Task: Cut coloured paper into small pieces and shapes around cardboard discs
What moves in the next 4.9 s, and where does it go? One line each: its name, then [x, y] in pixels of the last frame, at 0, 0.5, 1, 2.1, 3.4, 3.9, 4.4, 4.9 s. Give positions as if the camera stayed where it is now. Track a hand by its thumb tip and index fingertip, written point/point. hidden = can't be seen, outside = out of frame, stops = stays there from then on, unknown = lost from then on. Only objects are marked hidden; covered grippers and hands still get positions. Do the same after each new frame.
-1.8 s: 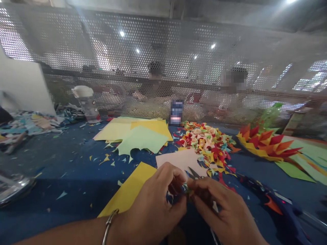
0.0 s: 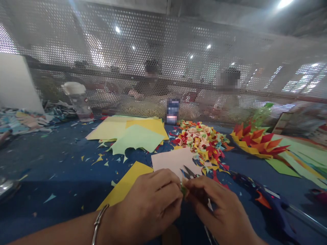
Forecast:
left hand: [178, 195]/[180, 203] [172, 195]/[183, 191] [174, 194]/[182, 200] [177, 193]/[185, 196] [179, 195]/[186, 201] [173, 194]/[181, 189] [173, 194]/[177, 198] [173, 193]/[177, 199]
right hand: [191, 195]/[185, 192] [191, 195]/[186, 198] [190, 195]/[184, 193] [191, 193]/[185, 195] [190, 190]/[184, 198] [191, 192]/[185, 196] [190, 192]/[183, 195] [195, 194]/[188, 198]

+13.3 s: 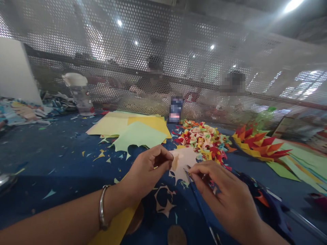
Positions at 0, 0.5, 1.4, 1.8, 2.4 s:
small peach and green paper flower: [175, 162] [181, 175] [181, 176] [180, 174] [182, 180]
left hand: [172, 162]/[171, 161] [181, 173]/[176, 172] [184, 175]/[177, 174] [184, 174]/[177, 173] [184, 179]/[178, 177]

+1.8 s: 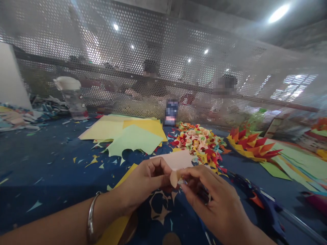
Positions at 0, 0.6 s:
right hand: [186, 185]/[181, 177] [187, 185]/[180, 184]

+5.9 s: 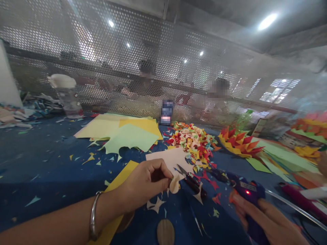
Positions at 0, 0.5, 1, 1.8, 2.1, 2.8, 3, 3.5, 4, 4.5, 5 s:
small peach and green paper flower: [175, 184] [174, 179] [180, 185] [182, 195] [181, 194] [182, 202] [182, 205] [181, 205] [182, 203] [182, 199] [183, 200]
left hand: [174, 183]/[169, 179] [172, 179]/[169, 179] [169, 185]/[172, 189] [170, 193]/[175, 200] [170, 193]/[175, 199] [173, 198]/[176, 201] [173, 203]/[178, 206] [171, 202]/[176, 206] [171, 201]/[175, 204] [173, 201]/[175, 204] [173, 201]/[176, 206]

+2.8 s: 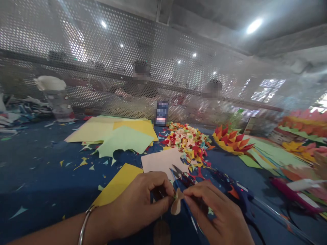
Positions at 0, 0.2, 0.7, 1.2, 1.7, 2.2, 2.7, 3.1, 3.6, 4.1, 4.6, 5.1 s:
small peach and green paper flower: [177, 202] [177, 205] [176, 205] [176, 203] [177, 200] [178, 200] [175, 189] [177, 195] stops
left hand: [168, 199]/[171, 201] [168, 204]/[173, 207] [166, 203]/[170, 207] [166, 202]/[169, 205] [168, 202]/[169, 205] [168, 202]/[171, 207] [177, 187]/[170, 188] [178, 194]/[171, 193] [178, 195]/[169, 194] [171, 199]/[170, 199] [169, 203]/[172, 206] [167, 202]/[172, 203]
right hand: [191, 201]/[185, 201] [189, 202]/[183, 202] [187, 202]/[181, 202] [186, 203]/[181, 203] [183, 206]/[180, 202] [184, 204]/[181, 204] [187, 203]/[185, 198] [187, 203]/[183, 197] [185, 202]/[184, 202] [186, 203]/[183, 206] [185, 205]/[183, 207] [187, 205]/[186, 209]

